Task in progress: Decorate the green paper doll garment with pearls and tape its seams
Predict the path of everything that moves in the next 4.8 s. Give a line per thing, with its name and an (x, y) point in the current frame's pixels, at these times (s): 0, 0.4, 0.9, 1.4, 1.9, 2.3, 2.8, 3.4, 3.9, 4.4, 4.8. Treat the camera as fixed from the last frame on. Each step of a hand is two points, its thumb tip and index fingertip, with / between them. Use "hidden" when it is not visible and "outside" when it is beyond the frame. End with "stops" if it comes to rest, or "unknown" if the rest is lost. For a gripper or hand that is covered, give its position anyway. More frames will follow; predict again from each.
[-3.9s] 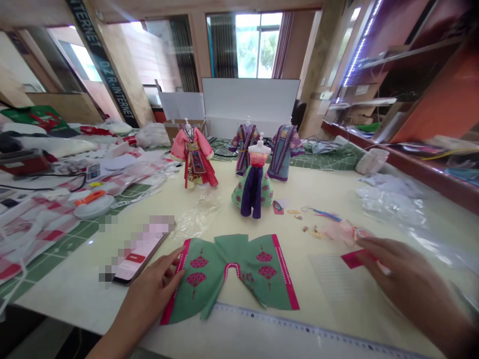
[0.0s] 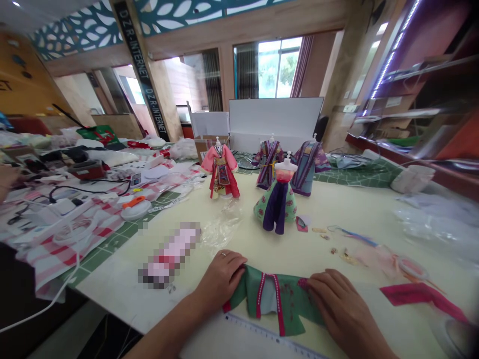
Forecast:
left hand: (243, 267)/(250, 263) (238, 265)/(246, 262) (236, 264)/(244, 261) (235, 263)/(243, 261) (236, 262)/(243, 260) (236, 262)/(244, 259) (238, 261)/(245, 258) (251, 269)/(254, 262) (252, 272)/(251, 277) (259, 258)/(260, 251) (251, 299)/(258, 295)
right hand: (316, 292)/(306, 285) (312, 295)/(303, 290) (313, 295)/(303, 291) (313, 294)/(304, 289) (314, 291)/(306, 287) (315, 291)/(305, 286) (316, 289)/(307, 285) (303, 274)/(296, 269) (305, 282)/(307, 291) (317, 277)/(311, 272) (298, 323)/(295, 325)

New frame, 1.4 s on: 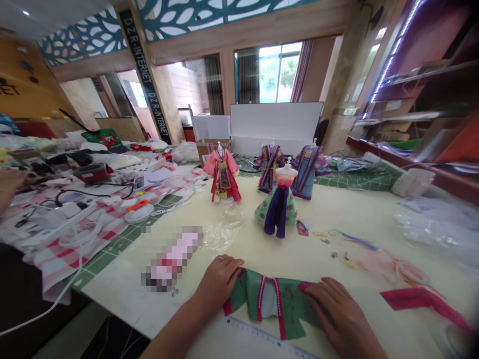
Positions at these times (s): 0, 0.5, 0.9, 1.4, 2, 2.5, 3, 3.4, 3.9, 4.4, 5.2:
green paper doll garment with pink trim: (269, 299) (270, 298) (269, 295) (270, 294) (270, 297) (267, 299) (276, 298) (276, 297) (278, 295) (283, 294) (283, 293)
left hand: (237, 267)/(245, 265) (238, 266)/(245, 264) (238, 266)/(245, 263) (240, 265)/(247, 262) (253, 273)/(255, 266) (253, 276)/(253, 281) (260, 262)/(261, 255) (253, 303)/(259, 299) (260, 287)/(265, 290) (293, 301)/(295, 302) (255, 301)/(261, 285)
right hand: (314, 298)/(305, 293) (315, 295)/(306, 291) (316, 295)/(306, 290) (316, 293)/(308, 289) (304, 278)/(297, 273) (306, 286)/(308, 295) (318, 281)/(312, 276) (300, 327)/(296, 328) (307, 309)/(304, 317) (356, 316)/(348, 321) (352, 330)/(339, 316)

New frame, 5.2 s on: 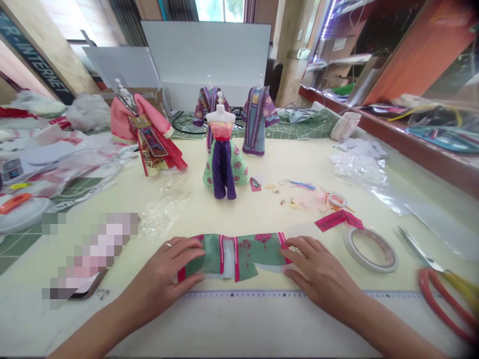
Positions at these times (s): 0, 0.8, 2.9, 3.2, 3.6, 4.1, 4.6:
green paper doll garment with pink trim: (231, 254) (226, 256) (225, 306) (228, 305) (229, 288) (224, 285) (225, 269)
left hand: (201, 272)/(207, 255) (171, 257)/(182, 255) (145, 320)/(164, 303) (182, 325)/(200, 279) (195, 329)/(214, 273) (221, 344)/(236, 285) (231, 309)/(245, 265)
right hand: (290, 263)/(281, 255) (289, 247)/(281, 246) (301, 336)/(294, 332) (282, 318)/(269, 296) (284, 324)/(273, 301) (284, 343)/(274, 317) (341, 308)/(325, 290)

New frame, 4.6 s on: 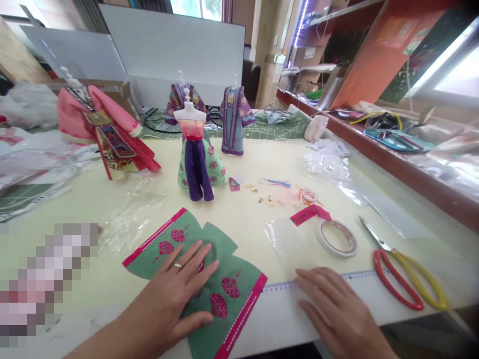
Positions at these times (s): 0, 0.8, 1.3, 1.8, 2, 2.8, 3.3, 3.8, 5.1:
green paper doll garment with pink trim: (201, 274) (186, 291) (169, 296) (170, 288) stops
roll of white double-sided tape: (336, 236) (346, 248) (312, 275) (246, 329) (245, 323) (236, 307) (237, 304) (240, 300) (243, 292)
left hand: (206, 315)/(222, 267) (198, 320)/(210, 260) (198, 297)/(206, 254) (237, 340)/(242, 314) (237, 339)/(241, 305) (212, 334)/(219, 316) (215, 329)/(218, 308) (217, 327)/(221, 324) (225, 319)/(218, 331)
right hand: (310, 296)/(296, 282) (343, 256)/(340, 256) unknown

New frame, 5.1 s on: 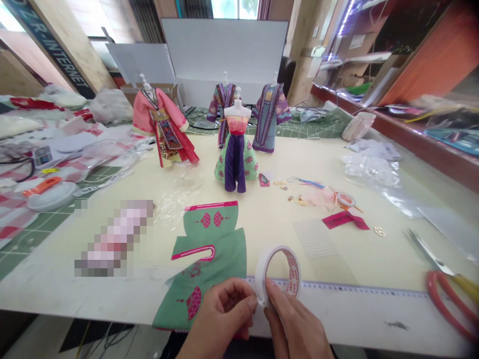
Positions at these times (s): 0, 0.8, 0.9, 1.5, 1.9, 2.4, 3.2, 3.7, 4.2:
roll of white double-sided tape: (278, 276) (278, 273) (277, 273) (277, 274) (284, 279) (295, 281) (296, 277) (302, 274) (299, 261)
left hand: (262, 295)/(253, 305) (258, 312)/(263, 309) (256, 311)/(265, 309) (262, 316)/(265, 327) (256, 319)/(259, 335) (259, 293)/(259, 295) (268, 294)/(267, 306) (255, 280)/(252, 293) (252, 293)/(250, 303)
right hand: (272, 309)/(271, 280) (277, 304)/(270, 275) (276, 305)/(269, 275) (279, 305)/(269, 279) (286, 307)/(274, 279) (290, 304)/(276, 277) (302, 304)/(291, 290) (309, 295)/(301, 289) (301, 282)/(291, 279)

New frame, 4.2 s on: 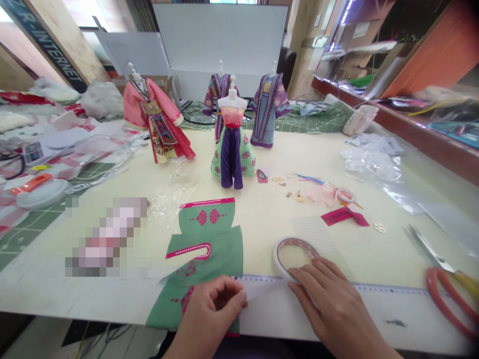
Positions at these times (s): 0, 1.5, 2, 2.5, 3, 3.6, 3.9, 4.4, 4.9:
green paper doll garment with pink trim: (204, 259) (204, 259) (204, 259) (204, 259) (204, 259) (204, 259) (204, 257) (216, 271) (218, 268)
roll of white double-sided tape: (296, 259) (276, 257) (242, 242) (284, 244) (264, 187) (257, 186) (265, 188) (297, 211) (270, 195)
left hand: (247, 293)/(245, 302) (227, 350)/(231, 334) (230, 339)/(224, 354) (227, 321)/(225, 340) (224, 227)/(225, 237) (224, 227)/(227, 224) (237, 251)/(235, 232) (251, 294)/(252, 267) (240, 264)/(242, 254)
right hand: (298, 282)/(287, 278) (277, 281)/(256, 272) (231, 279)/(222, 280) (279, 271)/(270, 281) (251, 191)/(249, 194) (234, 199)/(237, 196) (249, 199)/(242, 202) (275, 232)/(269, 237) (259, 214)/(255, 217)

